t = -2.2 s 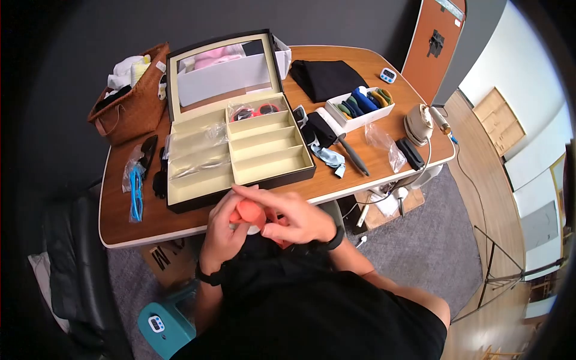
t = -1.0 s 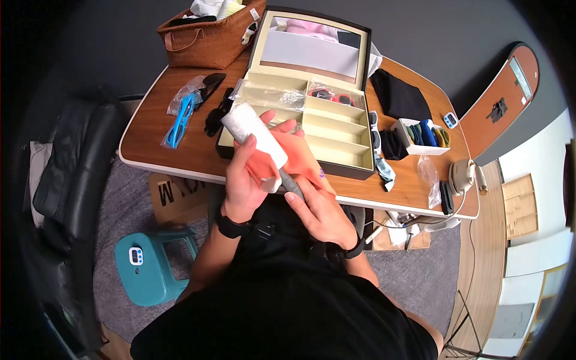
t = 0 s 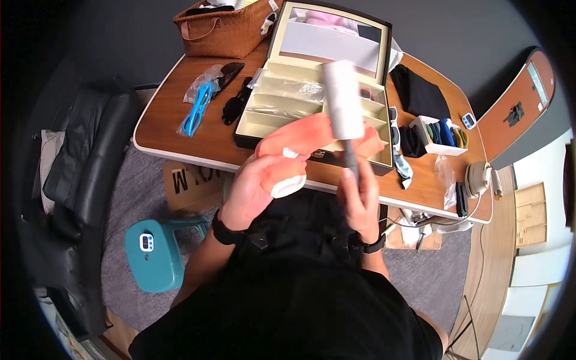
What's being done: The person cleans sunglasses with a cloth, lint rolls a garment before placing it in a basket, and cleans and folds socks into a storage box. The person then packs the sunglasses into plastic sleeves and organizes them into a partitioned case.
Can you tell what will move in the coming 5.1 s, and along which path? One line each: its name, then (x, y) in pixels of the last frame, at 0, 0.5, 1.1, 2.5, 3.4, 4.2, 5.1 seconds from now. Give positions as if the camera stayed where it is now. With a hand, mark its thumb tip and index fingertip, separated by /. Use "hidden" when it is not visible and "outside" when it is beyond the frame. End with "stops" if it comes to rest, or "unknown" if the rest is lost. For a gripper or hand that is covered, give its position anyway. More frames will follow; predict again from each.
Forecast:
orange sock with purple lettering: (297, 139) (305, 146) (322, 132) (300, 139) (301, 146) (308, 151) (311, 147)
lint roller with gray handle: (347, 129) (334, 140) (328, 161) (346, 153) (344, 154) (346, 155) (339, 151)
left hand: (280, 150)/(295, 139) (281, 161)/(292, 150) (269, 148)/(286, 140) (266, 173)/(289, 125) (261, 156)/(292, 131) (284, 171)/(298, 145) (289, 171)/(298, 137)
right hand: (342, 173)/(339, 158) (346, 175)/(350, 171) (347, 185)/(352, 183) (361, 177)/(367, 178) (361, 175)/(365, 174) (365, 176)/(369, 175) (355, 169)/(358, 174)

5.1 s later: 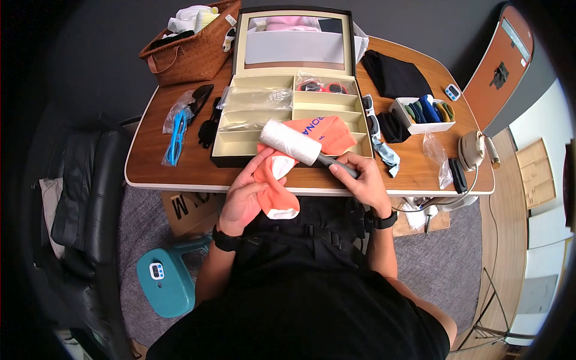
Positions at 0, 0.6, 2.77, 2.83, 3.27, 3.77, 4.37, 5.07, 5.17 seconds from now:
orange sock with purple lettering: (284, 155) (286, 142) (286, 148) (286, 148) (286, 149) (286, 149) (288, 153) (294, 158) (293, 157)
lint roller with gray handle: (310, 154) (299, 167) hidden hidden (292, 180) (293, 183) (299, 214) (297, 211) (297, 210)
left hand: (266, 183)/(270, 148) (245, 164)/(267, 153) (254, 180)/(267, 151) (254, 180)/(267, 151) (250, 181)/(267, 153) (242, 178)/(267, 155) (257, 188)/(273, 167) (267, 191)/(277, 165) (265, 188)/(279, 170)

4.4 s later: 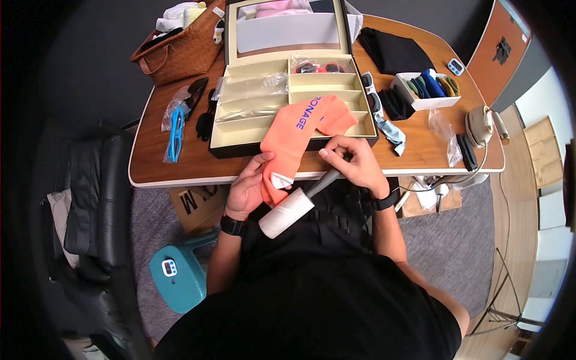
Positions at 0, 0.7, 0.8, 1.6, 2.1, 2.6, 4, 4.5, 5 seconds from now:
orange sock with purple lettering: (289, 138) (295, 142) (294, 141) (291, 141) (236, 168) (145, 124) (173, 129) stops
lint roller with gray handle: (302, 200) (301, 197) (300, 195) (259, 174) (349, 128) (352, 122) (456, 123) (450, 133) (450, 133)
left hand: (258, 176)/(272, 153) (268, 178)/(276, 151) (266, 175)/(278, 156) (265, 190)/(265, 158) (184, 200)/(186, 170) (135, 80)/(143, 65) unknown
right hand: (323, 153)/(330, 157) (322, 153)/(328, 158) (323, 153)/(329, 162) (306, 165)/(306, 170) (347, 153)/(342, 151) (349, 145)/(344, 140) (447, 140)/(452, 131) (453, 98)/(455, 95) (418, 92)/(421, 88)

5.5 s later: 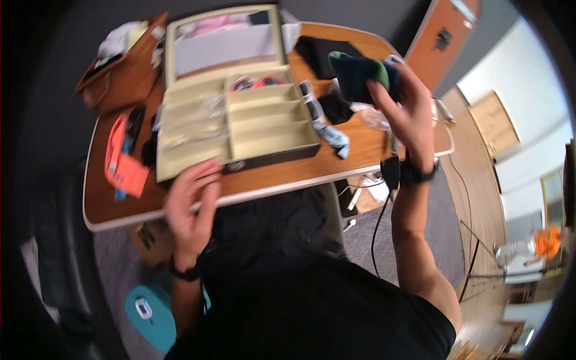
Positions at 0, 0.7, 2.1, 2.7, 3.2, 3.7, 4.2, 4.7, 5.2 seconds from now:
navy sock with green toe and heel: (362, 78) (263, 153) (244, 204) (257, 180) (234, 171) (237, 187) (235, 181) (237, 182) (218, 187)
left hand: (215, 189)/(204, 158) (213, 170)/(230, 163) (236, 155)/(268, 176) (247, 198)/(267, 176) (230, 183)/(237, 170) (229, 191)/(238, 166) (232, 194)/(231, 174) (190, 180)/(212, 161) (209, 185)/(198, 197)
right hand: (367, 84)/(372, 76) (331, 121)/(314, 123) (248, 173)/(251, 150) (278, 130)/(279, 126) (242, 184)/(240, 169) (238, 204)/(243, 193) (245, 191)/(246, 185) (269, 162)/(262, 166) (228, 183)/(249, 182)

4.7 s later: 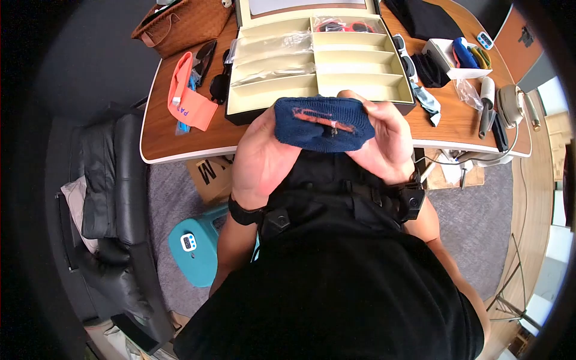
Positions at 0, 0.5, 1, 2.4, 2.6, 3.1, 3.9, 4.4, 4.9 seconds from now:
navy sock with green toe and heel: (323, 124) (299, 127) (299, 116) (301, 120) (317, 119) (319, 139) (300, 147) (296, 130) (278, 152)
left hand: (268, 114)/(297, 96) (289, 123)/(274, 134) (274, 109)/(276, 92) (287, 115)/(280, 100) (298, 122)/(288, 113) (299, 135)/(306, 124) (285, 163)/(299, 117) (300, 140)/(283, 106) (291, 139)/(264, 135)
right hand: (367, 107)/(357, 111) (313, 124)/(339, 126) (314, 127)/(318, 101) (313, 144)/(327, 137) (326, 116)/(341, 112) (314, 133)/(326, 137) (308, 129)/(311, 143) (311, 149)/(323, 134) (320, 159)/(325, 136)

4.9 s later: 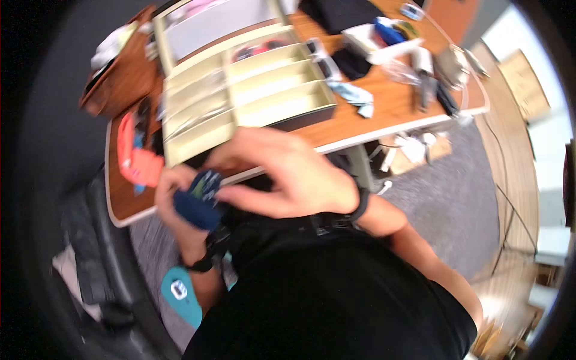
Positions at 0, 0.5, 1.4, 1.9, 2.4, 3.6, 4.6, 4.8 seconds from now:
navy sock with green toe and heel: (200, 201) (219, 225) (216, 202) (217, 181) (225, 198) (225, 152) (250, 182) (242, 185)
left hand: (214, 183)/(190, 186) (225, 230)/(207, 205) (226, 195)/(203, 196) (201, 206)/(179, 213) (210, 216)/(204, 197) (164, 193)/(155, 175) (245, 194)/(246, 171) (229, 170)/(247, 168)
right hand: (230, 200)/(229, 177) (240, 216)/(238, 204) (241, 195)/(241, 185) (271, 128)/(277, 126) (249, 174)/(234, 157) (270, 120)/(267, 119) (241, 124)/(240, 123) (230, 136)/(230, 122)

